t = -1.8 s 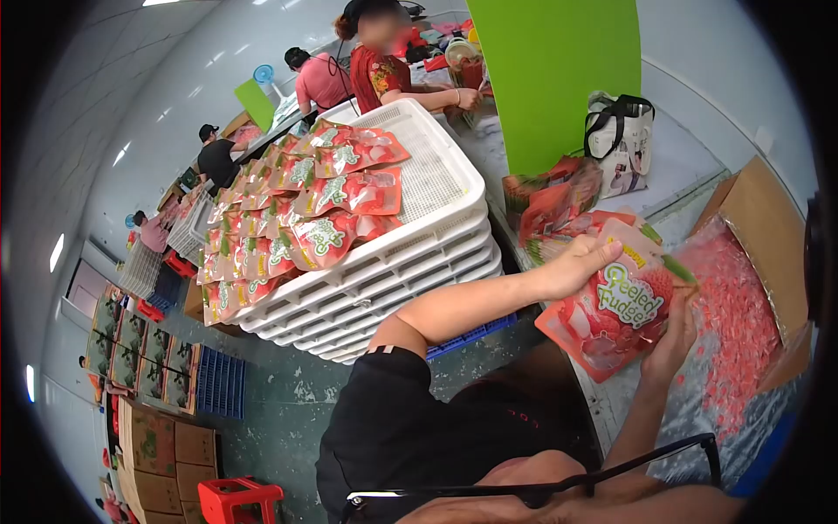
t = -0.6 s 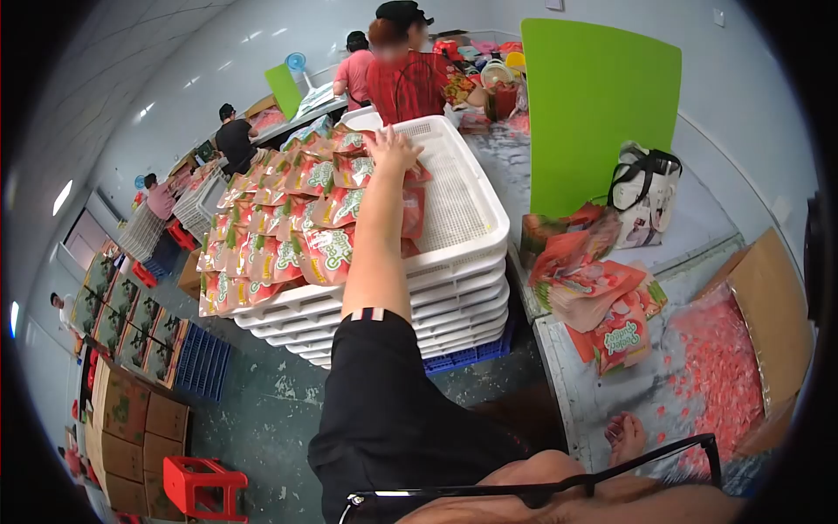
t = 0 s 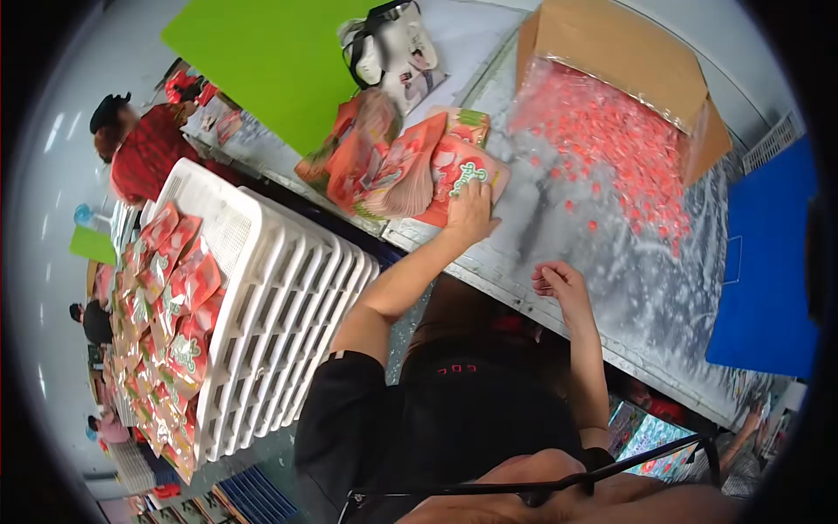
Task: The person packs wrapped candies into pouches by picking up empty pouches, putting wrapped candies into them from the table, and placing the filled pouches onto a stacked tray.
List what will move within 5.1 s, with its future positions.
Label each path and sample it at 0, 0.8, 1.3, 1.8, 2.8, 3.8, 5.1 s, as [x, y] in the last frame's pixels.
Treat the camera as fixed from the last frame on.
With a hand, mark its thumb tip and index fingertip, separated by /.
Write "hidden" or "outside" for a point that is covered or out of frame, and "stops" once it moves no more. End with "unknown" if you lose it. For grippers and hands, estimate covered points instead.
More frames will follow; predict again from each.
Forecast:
red candy pouch: [469, 177] [457, 214] [460, 252] [500, 305] [482, 281] [497, 275] [496, 268]
left hand: [499, 212]/[487, 195] [505, 210]/[498, 215] [533, 269]/[522, 261] [508, 331]/[541, 291] [487, 289]/[498, 252] [501, 296]/[515, 243] [510, 291]/[511, 240]
right hand: [546, 269]/[537, 267] [511, 242]/[509, 216] [492, 310]/[487, 286] [513, 328]/[513, 323] [617, 234]/[607, 216] [569, 240]/[573, 231] [580, 227]/[579, 229]

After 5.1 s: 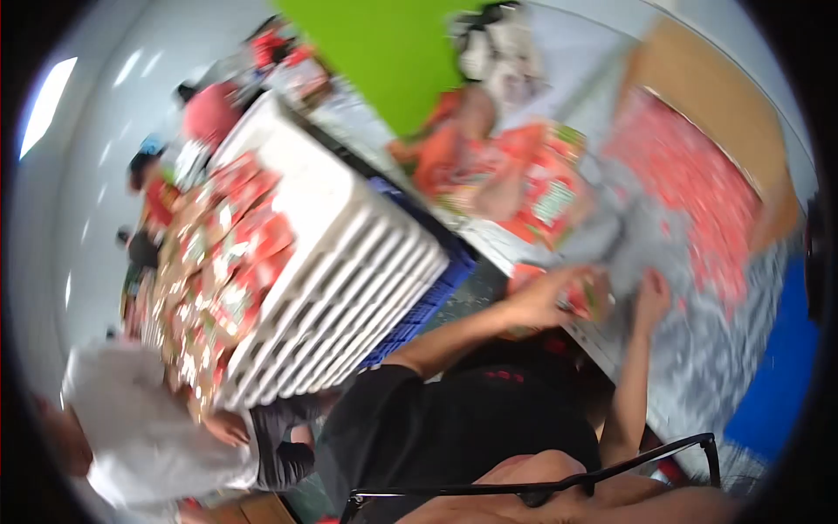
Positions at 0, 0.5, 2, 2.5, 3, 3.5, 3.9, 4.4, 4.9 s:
red candy pouch: [566, 292] [587, 294] [593, 304] [587, 305] [577, 302] stops
handful of wrapped pink candies: [649, 288] [626, 286] hidden hidden hidden hidden hidden hidden hidden
handful of wrapped pink candies: hidden hidden [706, 307] [696, 323] [695, 311] stops
left hand: [573, 319]/[586, 268] [583, 318]/[602, 266] [585, 328]/[604, 275] [579, 326]/[596, 273] [568, 321]/[585, 271] [574, 326]/[593, 276] [573, 328]/[590, 276] stops
right hand: [649, 271]/[648, 273] [643, 272]/[629, 274] [653, 300]/[683, 281] [687, 306]/[700, 298] [650, 264]/[668, 247] [659, 336]/[683, 310] [662, 337]/[684, 323] [677, 339]/[680, 328] [694, 313]/[702, 315]

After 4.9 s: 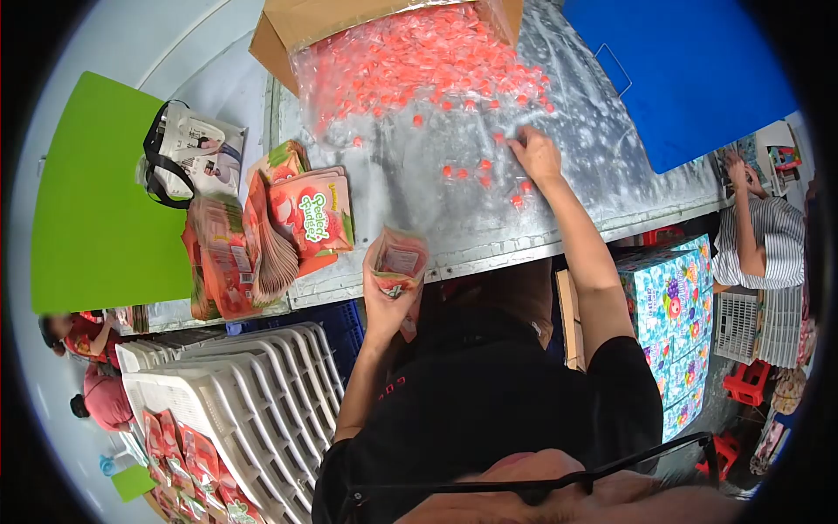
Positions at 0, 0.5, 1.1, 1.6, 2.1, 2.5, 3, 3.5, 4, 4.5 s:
red candy pouch: [398, 265] [390, 258] [411, 240] [414, 231] [404, 257] [394, 264] [395, 262] [399, 263] [400, 266] [411, 258]
handful of wrapped pink candies: [482, 177] [470, 173] [451, 177] [320, 251] hidden hidden hidden hidden hidden hidden
handful of wrapped pink candies: hidden hidden hidden hidden hidden [478, 105] [485, 159] [482, 171] stops
left hand: [416, 286]/[382, 244] [410, 277]/[372, 234] [426, 258]/[395, 212] [444, 250]/[400, 203] [433, 254]/[374, 229] [423, 266]/[367, 230] [421, 270]/[379, 231] [423, 273]/[386, 235] [422, 277]/[386, 241] [433, 275]/[395, 230]
right hand: [512, 143]/[521, 134] [459, 202]/[449, 164] [465, 155]/[463, 158] [438, 191]/[416, 178] [449, 242]/[436, 199] [453, 117]/[464, 88] [519, 132]/[506, 129] [475, 136]/[459, 115] [500, 136]/[493, 125] [461, 186]/[459, 156]

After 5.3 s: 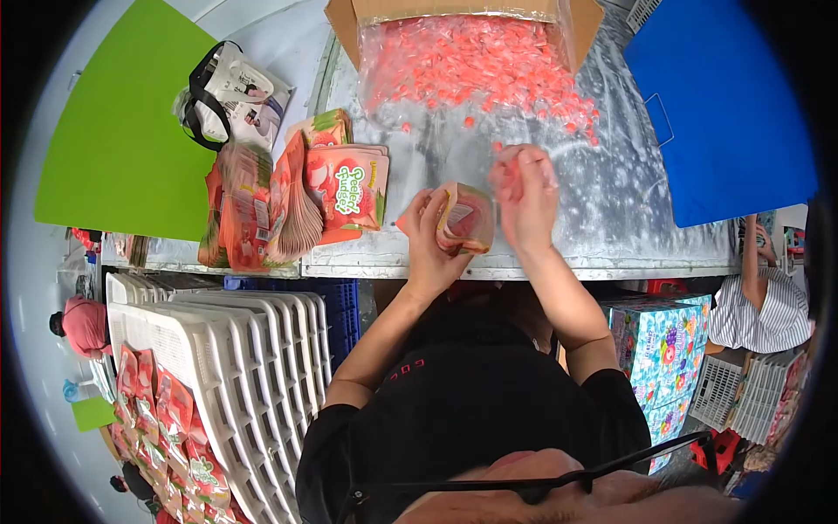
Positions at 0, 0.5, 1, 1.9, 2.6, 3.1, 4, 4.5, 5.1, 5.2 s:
red candy pouch: [460, 220] [457, 202] [458, 211] [457, 218] [461, 236] [466, 236] [464, 244] [469, 239] [120, 266] [106, 320]
left hand: [476, 245]/[443, 192] [479, 227]/[428, 179] [458, 240]/[427, 185] [435, 216]/[441, 207] [424, 216]/[441, 223] [435, 215]/[449, 218] [485, 247]/[463, 210] [423, 215]/[415, 203] [74, 330]/[78, 306] [78, 361]/[80, 350]
right hand: [525, 155]/[515, 151] [491, 188]/[484, 164] [499, 213]/[491, 205] [474, 222]/[473, 205] [489, 216]/[485, 178] [479, 208]/[470, 203] [482, 202]/[483, 209] [479, 200]/[474, 193] [455, 166]/[436, 160] [457, 176]/[446, 175]

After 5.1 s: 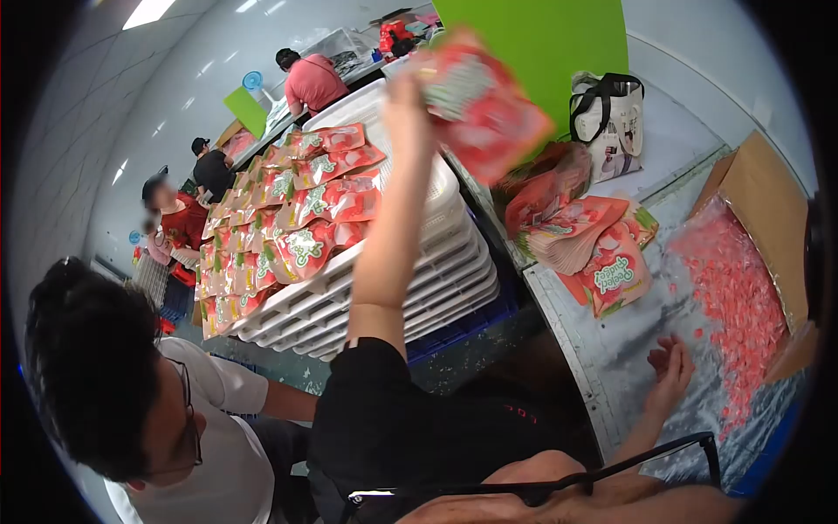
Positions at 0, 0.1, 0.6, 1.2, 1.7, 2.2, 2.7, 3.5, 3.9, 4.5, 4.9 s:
red candy pouch: [474, 105] [391, 100] [374, 161] stops
red candy pouch: [614, 270] [614, 270] [614, 270] [621, 268] [616, 310] [636, 326] [624, 371] [601, 358] [591, 360] stops
handful of wrapped pink candies: hidden hidden hidden hidden hidden hidden hidden [715, 350] [699, 368] [653, 393] [650, 390]
left hand: [403, 74]/[420, 71] [339, 82]/[347, 81] [565, 154]/[561, 140] [618, 295]/[611, 295] [636, 327]/[626, 330] [635, 348]/[629, 343] [646, 374]/[642, 367] [596, 372]/[624, 359] [589, 369]/[613, 347] [586, 374]/[612, 354] [581, 372]/[614, 347]
right hand: [680, 349]/[676, 332] [671, 355]/[666, 346] [653, 368]/[647, 364] [635, 365]/[631, 362] [617, 356]/[629, 343] [625, 370]/[627, 364] [590, 399]/[602, 382] [690, 339]/[713, 328] [669, 368]/[693, 351] [663, 402]/[681, 385] [640, 390]/[660, 373]

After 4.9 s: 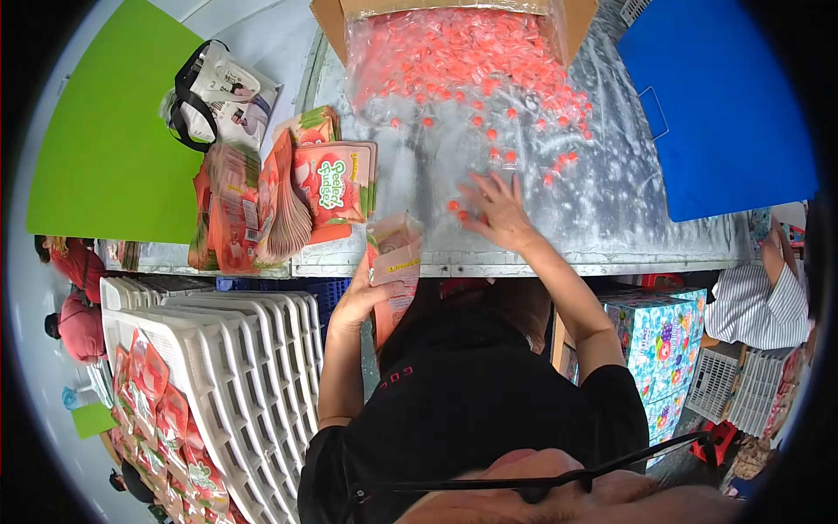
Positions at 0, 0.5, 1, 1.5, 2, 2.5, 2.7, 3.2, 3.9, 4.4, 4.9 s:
red candy pouch: [394, 270] [420, 239] [436, 233] [415, 235] [412, 238] [401, 241] [404, 241] [412, 237] [435, 230] [436, 233] [427, 241]
handful of wrapped pink candies: [475, 206] [495, 192] [471, 208] hidden hidden hidden hidden hidden hidden hidden hidden
handful of wrapped pink candies: hidden hidden hidden [492, 136] [496, 189] [496, 189] [496, 189] [486, 186] [466, 200] hidden hidden
handful of wrapped pink candies: hidden hidden hidden hidden hidden hidden hidden hidden hidden [548, 131] [528, 172]
left hand: [398, 292]/[397, 236] [426, 267]/[411, 209] [448, 262]/[430, 207] [433, 259]/[396, 209] [430, 266]/[394, 216] [418, 263]/[381, 217] [423, 264]/[387, 217] [425, 264]/[390, 213] [455, 257]/[423, 203] [450, 260]/[415, 204] [441, 269]/[409, 217]
right hand: [468, 216]/[463, 187] [482, 181]/[483, 184] [473, 192]/[457, 196] [466, 148]/[473, 123] [529, 169]/[536, 155] [549, 163]/[537, 153] [548, 160]/[553, 151] [467, 205]/[466, 177] [473, 187]/[458, 179] [513, 135]/[532, 113] [544, 148]/[534, 137]

